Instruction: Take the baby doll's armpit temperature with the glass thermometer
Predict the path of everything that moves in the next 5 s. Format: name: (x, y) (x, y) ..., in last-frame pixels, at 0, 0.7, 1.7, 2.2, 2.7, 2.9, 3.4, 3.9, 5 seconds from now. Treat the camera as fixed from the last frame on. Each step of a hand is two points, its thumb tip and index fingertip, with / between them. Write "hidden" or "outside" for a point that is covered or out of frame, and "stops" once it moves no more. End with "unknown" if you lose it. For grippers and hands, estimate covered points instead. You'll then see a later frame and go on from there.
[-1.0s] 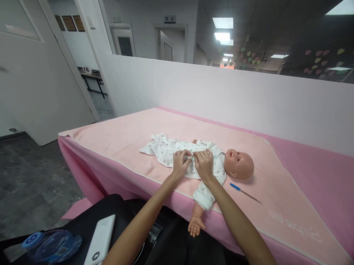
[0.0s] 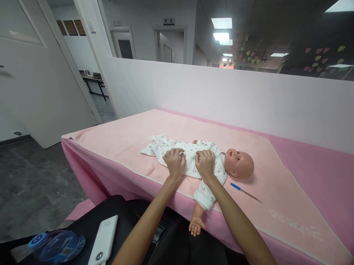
glass thermometer with blue end: (246, 193) (246, 193) (246, 193) (246, 193) (246, 193) (246, 193) (246, 193) (260, 195) (267, 158)
left hand: (182, 154)/(184, 153) (193, 157)/(195, 158) (185, 153)/(185, 151) (183, 151)/(183, 149) (181, 154)/(186, 151) (187, 156)/(191, 153) (194, 158)/(198, 158) (193, 157)/(196, 157) (193, 157)/(195, 157)
right hand: (198, 154)/(195, 155) (199, 155)/(197, 155) (200, 155)/(199, 156) (200, 155)/(199, 156) (200, 155)/(200, 156) (200, 155)/(199, 154) (250, 198)/(249, 194) (264, 192)/(265, 185) (257, 161)/(249, 169)

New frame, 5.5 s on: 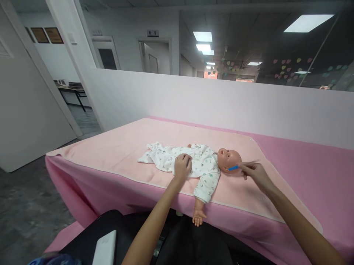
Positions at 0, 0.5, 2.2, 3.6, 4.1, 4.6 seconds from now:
glass thermometer with blue end: (244, 165) (237, 183) (242, 186) stops
left hand: (189, 160)/(192, 160) (189, 160)/(192, 160) (197, 157)/(200, 155) (208, 156)/(209, 155) stops
right hand: (239, 163)/(237, 167) (231, 181)/(233, 188) (238, 182)/(233, 181) unknown

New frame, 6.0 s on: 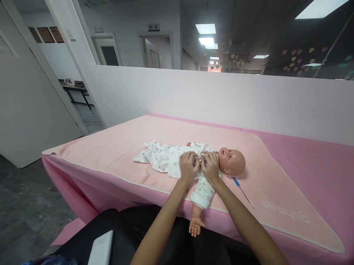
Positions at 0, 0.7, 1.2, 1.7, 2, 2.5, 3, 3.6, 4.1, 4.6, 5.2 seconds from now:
left hand: (198, 159)/(198, 158) (198, 158)/(199, 156) (191, 158)/(194, 157) (185, 160)/(189, 157) (186, 159)/(189, 156) (185, 158)/(188, 153) (186, 157)/(190, 156) (187, 157)/(190, 153) (185, 158)/(186, 158) stops

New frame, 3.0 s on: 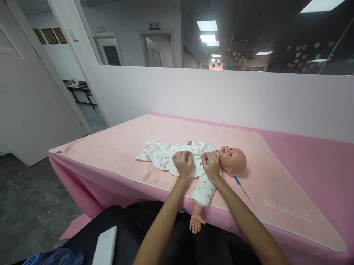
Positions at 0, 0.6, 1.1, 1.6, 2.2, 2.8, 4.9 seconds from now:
left hand: (187, 156)/(191, 155) (187, 156)/(191, 152) (185, 156)/(186, 157) (185, 156)/(188, 156) (187, 156)/(187, 155) (180, 151)/(183, 146) (203, 136)/(204, 138)

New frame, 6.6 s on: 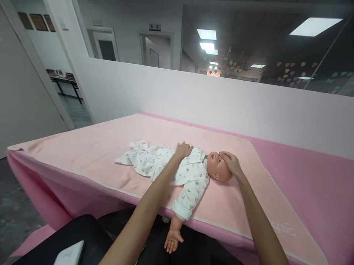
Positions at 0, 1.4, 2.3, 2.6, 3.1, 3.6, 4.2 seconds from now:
right hand: (221, 154)/(219, 155) (231, 154)/(226, 154) (229, 157)/(225, 157) (237, 156)/(236, 152) (234, 157)/(230, 156) (241, 157)/(242, 153) (230, 157)/(226, 156)

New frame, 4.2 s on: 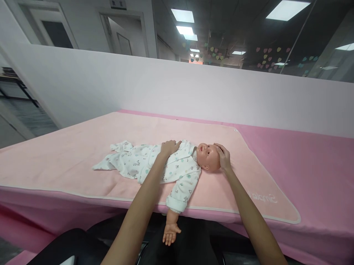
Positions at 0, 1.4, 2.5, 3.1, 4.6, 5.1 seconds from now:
glass thermometer with blue end: hidden hidden (196, 140) (196, 116) (220, 184) (221, 184)
left hand: (181, 142)/(177, 147) (188, 143)/(182, 150) (179, 141)/(181, 140) (193, 155)/(193, 155) (190, 151)/(191, 151) (186, 149)/(188, 149)
right hand: (218, 146)/(215, 145) (217, 146)/(215, 145) (203, 136)/(204, 142) (211, 117)/(207, 127) (221, 180)/(219, 174) (188, 157)/(187, 150)

